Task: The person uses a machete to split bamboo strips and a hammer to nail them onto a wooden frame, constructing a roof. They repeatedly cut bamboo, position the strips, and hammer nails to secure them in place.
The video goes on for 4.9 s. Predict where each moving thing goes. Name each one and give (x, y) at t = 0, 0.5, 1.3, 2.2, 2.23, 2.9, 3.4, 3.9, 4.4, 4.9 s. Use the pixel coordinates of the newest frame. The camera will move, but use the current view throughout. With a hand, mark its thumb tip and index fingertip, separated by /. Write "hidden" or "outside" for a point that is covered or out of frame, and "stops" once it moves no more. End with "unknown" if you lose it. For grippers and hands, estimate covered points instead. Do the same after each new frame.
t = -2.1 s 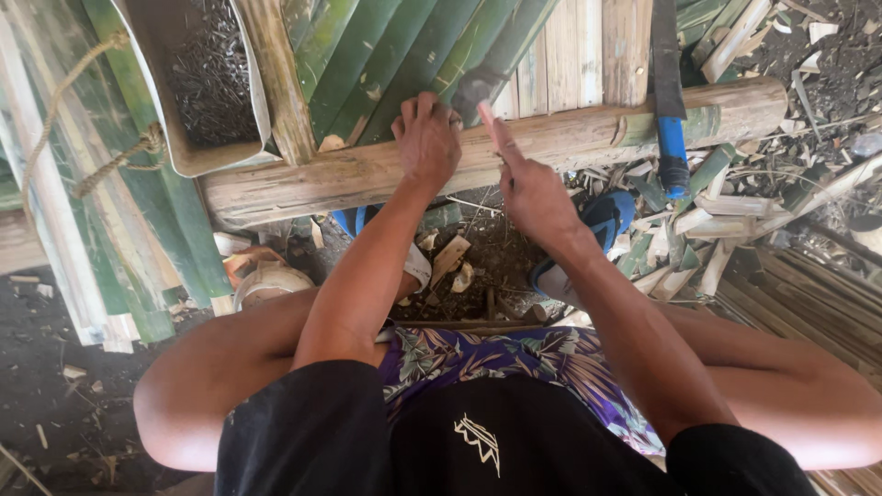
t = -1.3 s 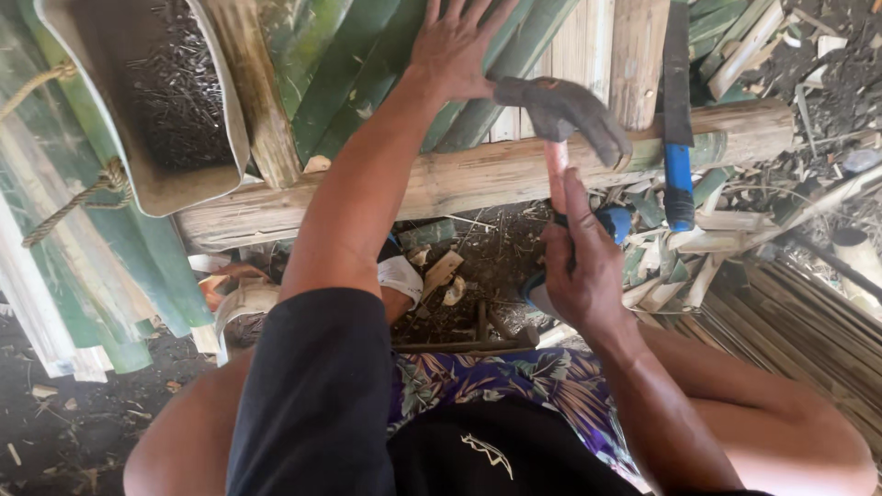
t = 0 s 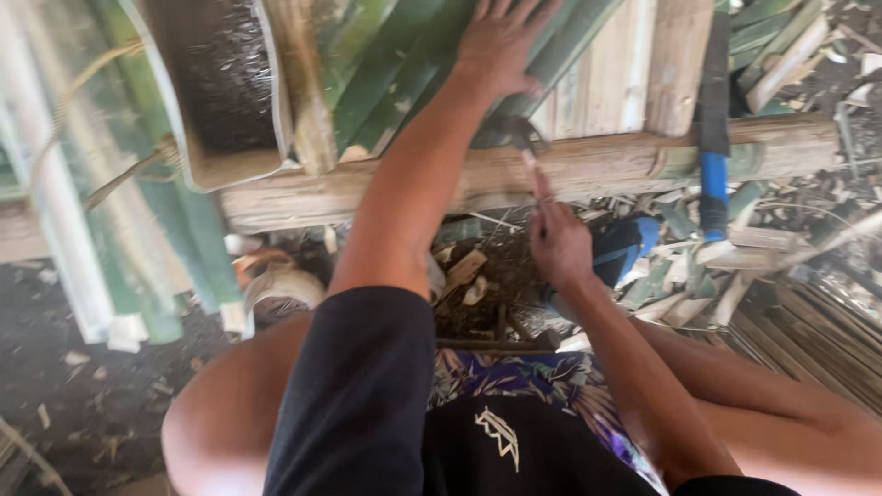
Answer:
claw hammer with orange handle: (532, 168) (415, 118) (383, 126) stops
machete with blue handle: (714, 131) (714, 131) (714, 131) (713, 119) (709, 120) (745, 182) (724, 171) (757, 170) (741, 160) (699, 141)
green bamboo strip: hidden (131, 254) outside (547, 89) (556, 84) (511, 95) (543, 78) (526, 95) (521, 96) (601, 82)
right hand: (534, 212)/(540, 168) (407, 169)/(417, 123) (385, 201)/(383, 161) (690, 188)/(734, 169) (686, 189)/(730, 168) (710, 246)/(733, 238) (713, 219)/(735, 216) (730, 232)/(754, 227) (707, 216)/(733, 212) (667, 217)/(681, 218)

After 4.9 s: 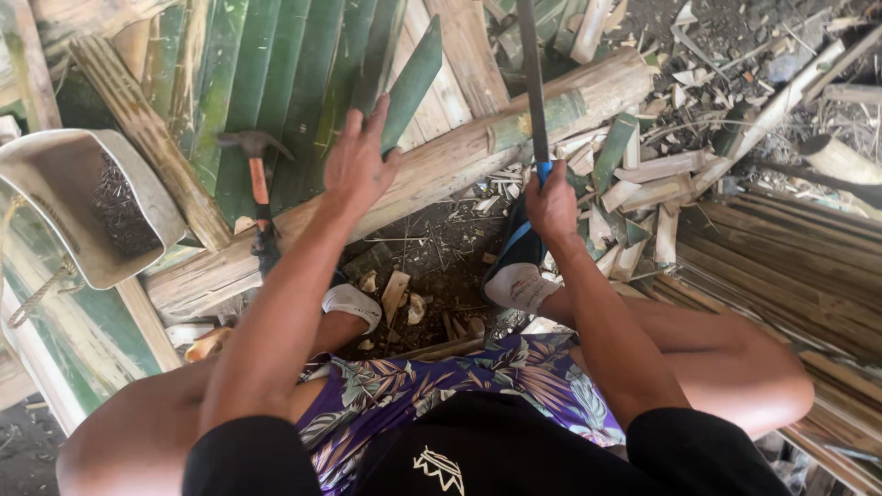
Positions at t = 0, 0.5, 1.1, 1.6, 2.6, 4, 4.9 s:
machete with blue handle: (536, 103) (546, 108) (486, 104) (483, 143) (455, 143) (590, 129) (645, 87)
green bamboo strip: (402, 96) (416, 71) (390, 101) (384, 97) (387, 105) (543, 131) (584, 112)
left hand: (399, 154)/(381, 95) (433, 130)/(397, 75) (390, 204)/(364, 174) (385, 205)/(367, 178) (383, 207)/(371, 183) (499, 205)/(489, 174) (518, 192)/(510, 168)
right hand: (534, 176)/(549, 172) (540, 181)/(555, 178) (527, 145)/(534, 134) (523, 145)/(536, 130) (502, 136)/(496, 131) (572, 191)/(584, 186) (596, 156)/(619, 140)

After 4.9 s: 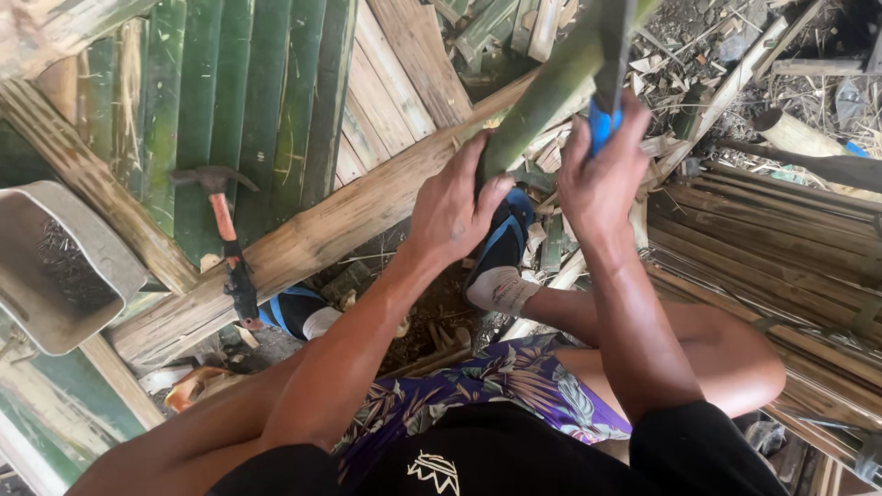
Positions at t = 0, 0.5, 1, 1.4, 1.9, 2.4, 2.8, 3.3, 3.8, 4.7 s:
machete with blue handle: (612, 58) (512, 97) (590, 69) (491, 78) (490, 79) (495, 85) (490, 92) (509, 86) outside outside
green bamboo strip: (551, 90) (462, 122) (408, 135) (387, 140) (381, 141) (382, 133) (388, 138) (368, 45) (336, 95) (336, 95)
left hand: (491, 182)/(479, 156) (451, 166)/(446, 139) (434, 132)/(438, 108) (438, 129)/(439, 104) (436, 126)/(437, 101) (429, 123)/(438, 107) (429, 124)/(436, 114) (370, 101)/(383, 91) (313, 139)/(289, 103) (78, 265)/(77, 250)
right hand: (567, 135)/(589, 116) (521, 168)/(534, 160) (564, 144)/(577, 133) (515, 147)/(530, 136) (512, 149)/(527, 134) (516, 149)/(531, 129) (508, 157)/(526, 148) (516, 158)/(532, 148) (458, 110)/(467, 81) (287, 193)/(293, 167)

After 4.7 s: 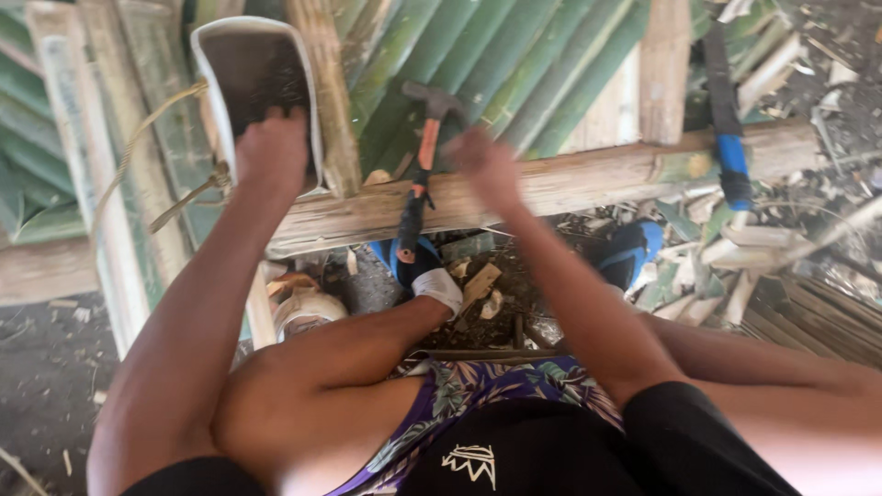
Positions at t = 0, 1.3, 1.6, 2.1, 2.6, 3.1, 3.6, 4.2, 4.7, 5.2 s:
claw hammer with orange handle: (425, 160) (759, 41) (725, 8) (682, 4) (680, 4) (692, 26) (697, 17) (609, 192) (616, 193) (610, 188)
left hand: (292, 137)/(294, 125) outside outside outside outside (622, 6)/outside (593, 8)/outside (293, 159)/(284, 138) (275, 138)/(266, 131) (496, 139)/(508, 136)
right hand: (472, 149)/(483, 130) (741, 81)/(785, 16) (723, 60)/outside (693, 49)/outside (689, 47)/outside (691, 52)/outside (688, 62)/(700, 5) (603, 210)/(617, 168) (603, 221)/(622, 177) (600, 219)/(615, 176)

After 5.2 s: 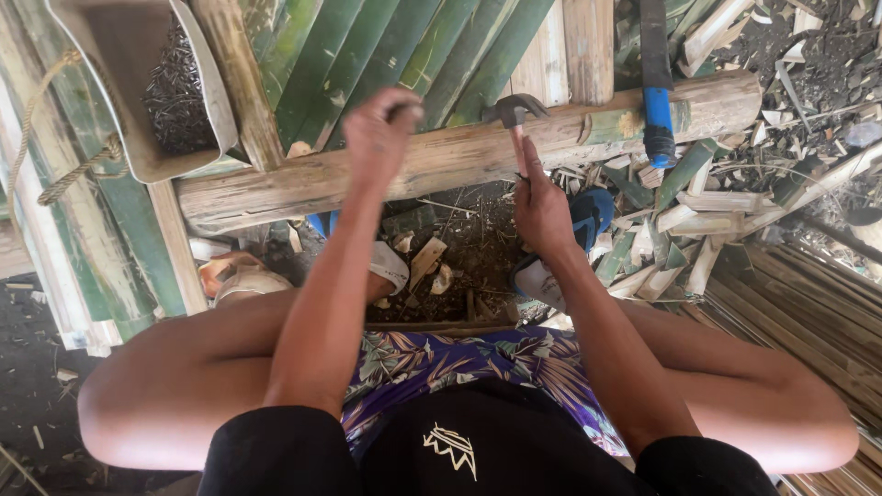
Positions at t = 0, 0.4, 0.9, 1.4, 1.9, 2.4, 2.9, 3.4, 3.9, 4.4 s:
claw hammer with orange handle: (522, 149) (526, 143) (509, 125) (512, 117) (506, 111) (520, 124) (562, 135) (496, 136) (504, 142) (327, 121)
left hand: (403, 102)/(413, 97) (461, 121)/(457, 112) (464, 117)/(456, 114) (461, 120)/(454, 116) (454, 115)/(452, 114) (495, 82)/outside (492, 80)/outside (487, 79)/outside (448, 46)/(451, 15) outside
right hand: (520, 184)/(530, 138) (527, 177)/(533, 129) (512, 160)/(513, 106) (512, 151)/(514, 95) (511, 149)/(517, 93) (523, 160)/(526, 107) (514, 165)/(519, 112) (509, 165)/(508, 117) (490, 160)/(498, 123) (329, 181)/(329, 134)

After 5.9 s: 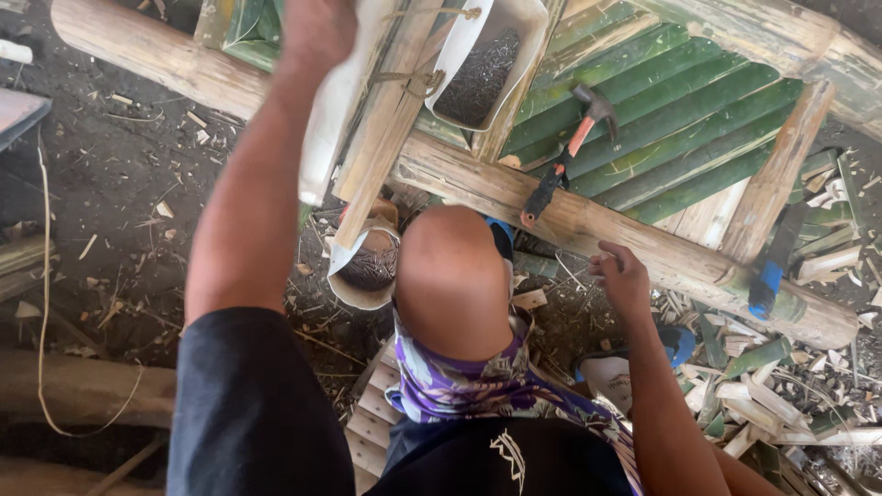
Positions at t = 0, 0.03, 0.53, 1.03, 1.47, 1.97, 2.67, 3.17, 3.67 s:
machete with blue handle: (780, 248) (780, 248) (780, 248) (780, 248) (780, 248) (780, 248) (780, 248) (802, 256) outside
pale split bamboo strip: (342, 96) (355, 93) (413, 95) stops
green bamboo strip: hidden hidden (319, 80) (328, 111) (334, 106) (281, 11) (796, 117) (765, 203) (713, 170)
left hand: (367, 2)/(358, 8) (367, 2)/(358, 8) (317, 90)/(293, 67) (316, 135)/(317, 141) (332, 146)/(323, 141) (328, 59)/(317, 24) (776, 142)/(808, 92) (708, 225)/(715, 200) (763, 246)/(753, 244)
right hand: (605, 256)/(600, 244) (604, 254)/(599, 243) (587, 243)/(581, 233) (585, 244)/(579, 231) (578, 254)/(571, 241) (614, 277)/(608, 267) (781, 338)/(782, 321) (791, 275)/(829, 279) (881, 371)/outside

